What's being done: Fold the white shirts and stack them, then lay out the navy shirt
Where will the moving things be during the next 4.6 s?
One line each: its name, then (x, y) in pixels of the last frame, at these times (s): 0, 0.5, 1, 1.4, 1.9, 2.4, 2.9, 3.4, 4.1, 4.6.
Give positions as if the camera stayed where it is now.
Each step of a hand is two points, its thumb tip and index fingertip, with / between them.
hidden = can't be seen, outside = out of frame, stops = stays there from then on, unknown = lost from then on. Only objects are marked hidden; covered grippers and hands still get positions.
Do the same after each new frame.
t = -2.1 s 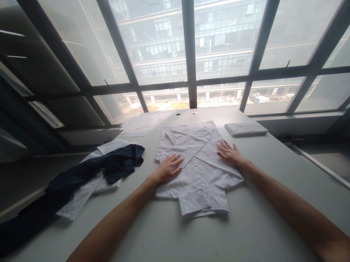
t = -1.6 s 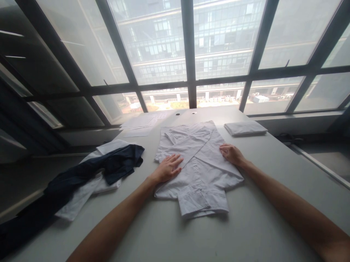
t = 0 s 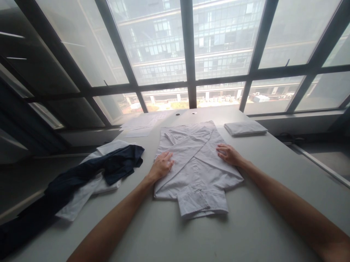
left hand: (173, 161)/(173, 154) (173, 161)/(173, 154) (173, 161)/(173, 155) (173, 161)/(173, 155) (183, 168)/(186, 159) (185, 172)/(189, 162) (184, 172)/(189, 163) (180, 167)/(181, 158) (180, 167)/(181, 158) unknown
right hand: (219, 153)/(215, 150) (219, 154)/(215, 150) (219, 154)/(215, 150) (219, 154)/(215, 150) (218, 154)/(215, 150) (212, 159)/(208, 150) (211, 161)/(208, 154) (213, 159)/(211, 151) stops

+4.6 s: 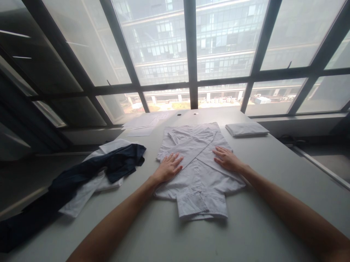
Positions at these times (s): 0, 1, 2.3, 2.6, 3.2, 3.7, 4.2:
right hand: (215, 158)/(213, 151) (216, 158)/(213, 152) (210, 163)/(205, 155) (208, 167)/(203, 159) (208, 167)/(203, 159) unknown

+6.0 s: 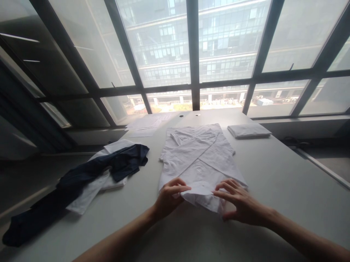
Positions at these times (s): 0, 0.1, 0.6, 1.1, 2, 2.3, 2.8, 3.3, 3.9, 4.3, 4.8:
left hand: (190, 194)/(192, 190) (190, 193)/(192, 189) (188, 189)/(191, 187) (189, 195)/(192, 190) (188, 189)/(193, 190) (186, 179)/(187, 182) (184, 185)/(187, 176) (194, 200)/(196, 182) (194, 202)/(193, 179) (195, 204)/(195, 179) (191, 191)/(195, 181)
right hand: (222, 219)/(211, 196) (222, 227)/(209, 194) (224, 202)/(210, 191) (226, 201)/(218, 202) (224, 206)/(214, 193) (221, 183)/(217, 171) (219, 179)/(217, 169) (212, 196)/(210, 177) (211, 196)/(212, 176) (212, 193)/(211, 174) (209, 201)/(202, 189)

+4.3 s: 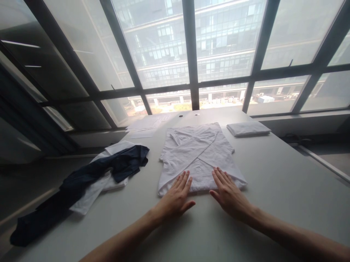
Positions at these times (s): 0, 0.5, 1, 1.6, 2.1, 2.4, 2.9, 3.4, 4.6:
left hand: (195, 203)/(195, 179) (190, 190)/(194, 180) (180, 177)/(184, 177) (189, 192)/(194, 181) (190, 196)/(194, 182) (190, 196)/(194, 182) (190, 198)/(194, 181) (190, 198)/(194, 181) (193, 205)/(201, 194)
right hand: (211, 192)/(210, 173) (209, 199)/(201, 188) (211, 194)/(210, 193) (213, 190)/(208, 180) (212, 191)/(208, 182) (212, 192)/(207, 187) (211, 197)/(205, 191) (215, 184)/(214, 182) (213, 192)/(212, 198)

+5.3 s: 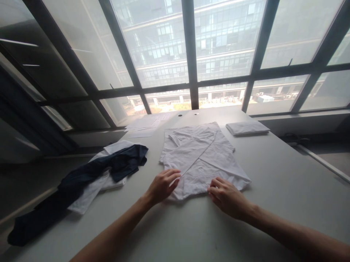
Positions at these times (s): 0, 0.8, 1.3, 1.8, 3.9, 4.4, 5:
white long-sleeved shirt: (200, 159) (204, 164) (205, 165) (220, 172) (203, 171) (204, 169) (202, 156)
left hand: (181, 182)/(185, 180) (174, 180)/(179, 181) (174, 179)/(178, 176) (184, 186)/(191, 182) (142, 211)/(147, 202) (141, 189)/(142, 190) (160, 153)/(159, 154)
right hand: (212, 193)/(212, 199) (219, 184)/(227, 192) (215, 191)/(221, 197) (260, 182)/(261, 184) (259, 205)/(252, 197) unknown

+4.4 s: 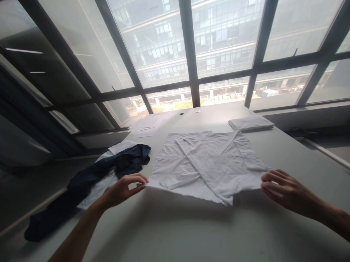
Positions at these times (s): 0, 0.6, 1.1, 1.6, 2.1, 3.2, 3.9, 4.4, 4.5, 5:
white long-sleeved shirt: (207, 166) (205, 153) (205, 154) (205, 153) (204, 152) (206, 153) stops
left hand: (145, 187)/(146, 187) (163, 151)/(162, 152) (164, 154)/(164, 155) (163, 157)/(163, 157) (175, 155)/(175, 149) (169, 164)/(166, 156) (169, 163)/(166, 155) (184, 169)/(185, 159) (183, 168)/(184, 158) (195, 176)/(196, 165)

